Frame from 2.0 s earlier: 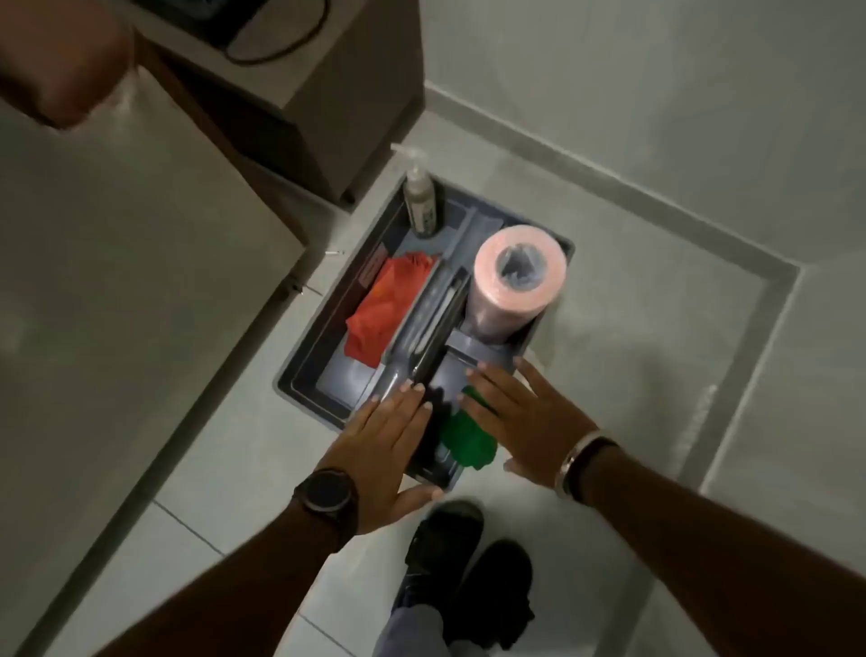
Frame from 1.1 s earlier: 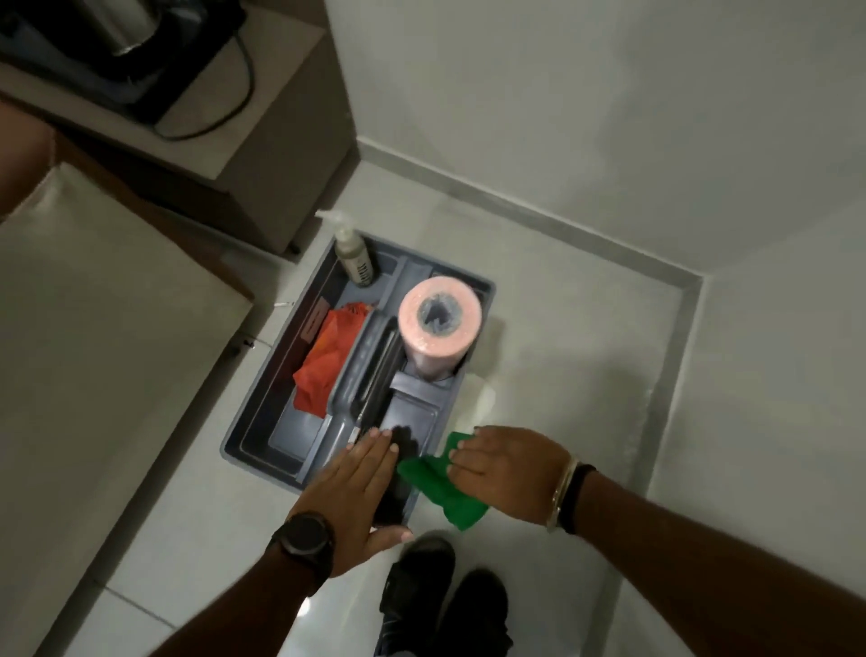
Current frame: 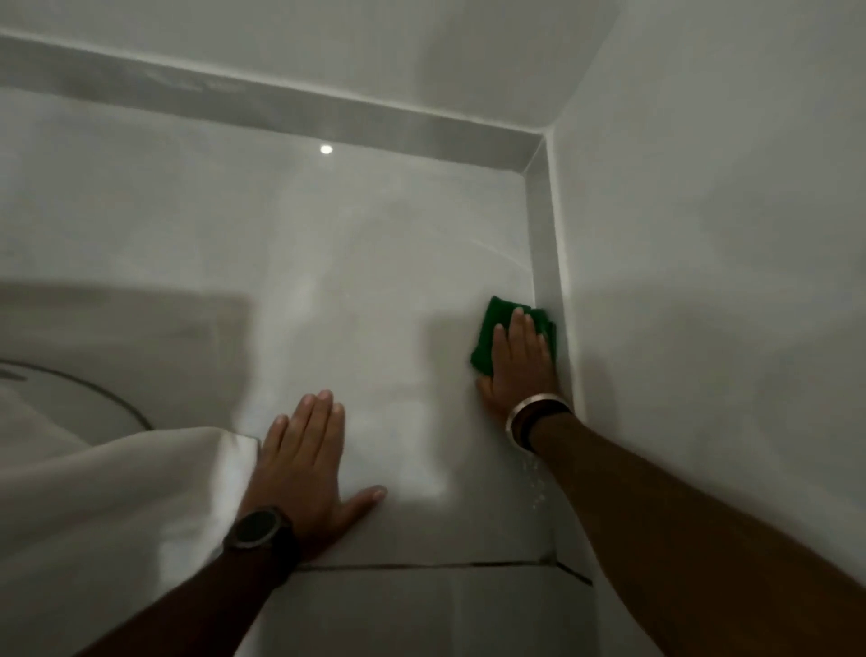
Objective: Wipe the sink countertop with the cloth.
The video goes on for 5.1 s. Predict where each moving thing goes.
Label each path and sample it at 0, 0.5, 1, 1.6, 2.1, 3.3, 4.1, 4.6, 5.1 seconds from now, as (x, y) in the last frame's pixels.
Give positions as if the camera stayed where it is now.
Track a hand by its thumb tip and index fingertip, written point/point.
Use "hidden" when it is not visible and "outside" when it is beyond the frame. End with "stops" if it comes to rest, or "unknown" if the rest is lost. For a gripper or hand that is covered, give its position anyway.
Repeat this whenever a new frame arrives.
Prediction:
green cloth: (509, 336) (519, 476) (510, 400) (501, 306) (512, 561) (502, 385) (495, 383) (492, 315) (506, 623)
right hand: (480, 376)/(501, 323) (485, 525)/(513, 476) (470, 431)/(506, 392) (467, 333)/(497, 289) (472, 601)/(509, 542) (469, 416)/(507, 372) (462, 404)/(506, 360) (467, 341)/(496, 304) (470, 635)/(510, 580)

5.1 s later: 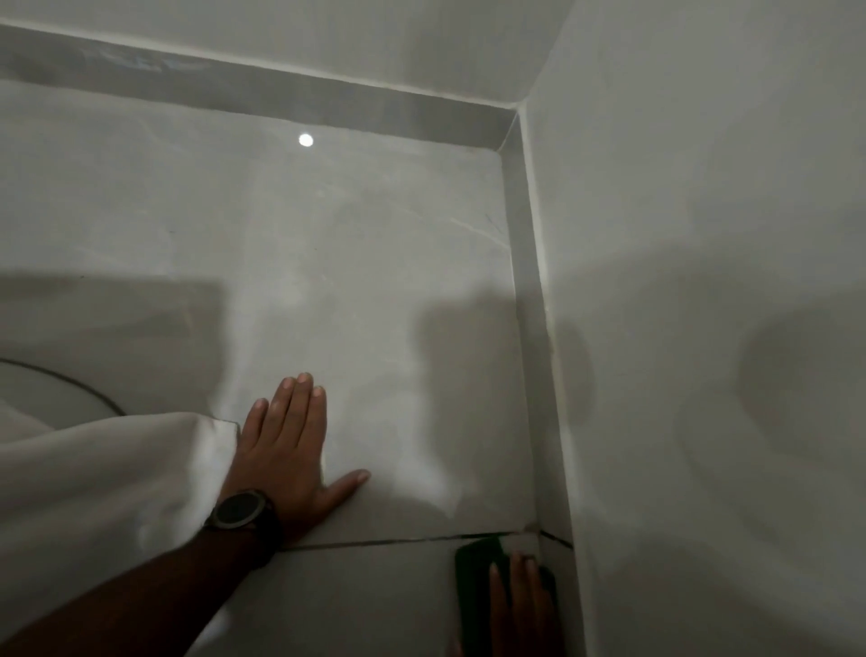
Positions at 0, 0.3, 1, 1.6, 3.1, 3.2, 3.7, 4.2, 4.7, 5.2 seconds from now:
green cloth: (492, 592) (483, 463) (470, 311) (421, 477) (435, 529) (409, 507) (428, 276) (480, 401) (481, 491) (474, 349)
left hand: (362, 470)/(317, 391) (364, 471)/(316, 394) (362, 475)/(317, 395) (361, 465)/(317, 394) (342, 466)/(317, 395) stops
right hand: (458, 606)/(496, 552) (452, 484)/(488, 434) (449, 338)/(472, 298) (401, 527)/(405, 457) (401, 573)/(422, 499) (378, 551)/(392, 481) (408, 307)/(424, 265) (453, 426)/(487, 380) (450, 512)/(484, 462) (462, 377)/(473, 347)

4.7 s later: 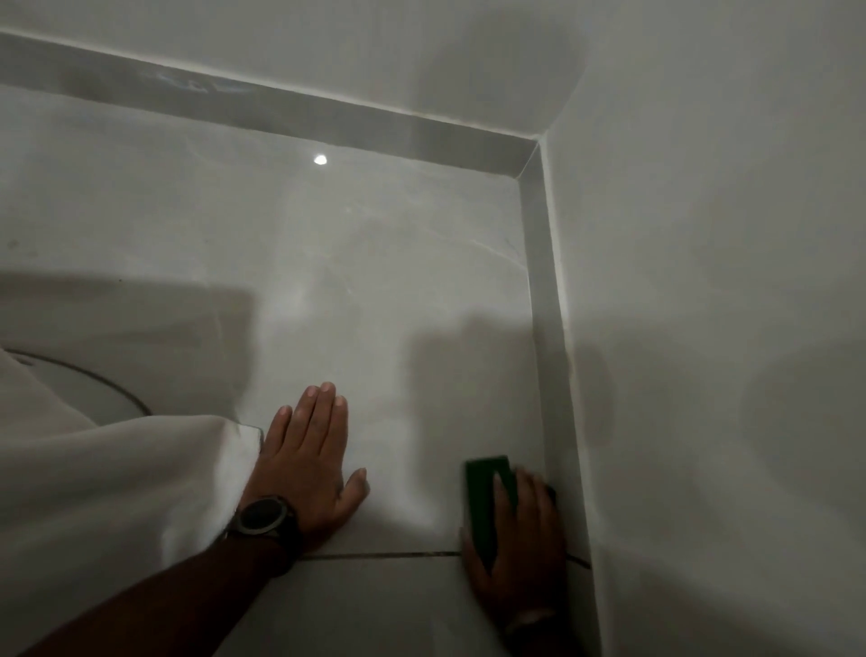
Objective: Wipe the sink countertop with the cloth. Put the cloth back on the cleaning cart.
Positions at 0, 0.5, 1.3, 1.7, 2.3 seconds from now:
green cloth: (497, 507) (492, 365) hidden hidden hidden
right hand: (466, 527)/(499, 478) (480, 393)/(490, 364) unknown

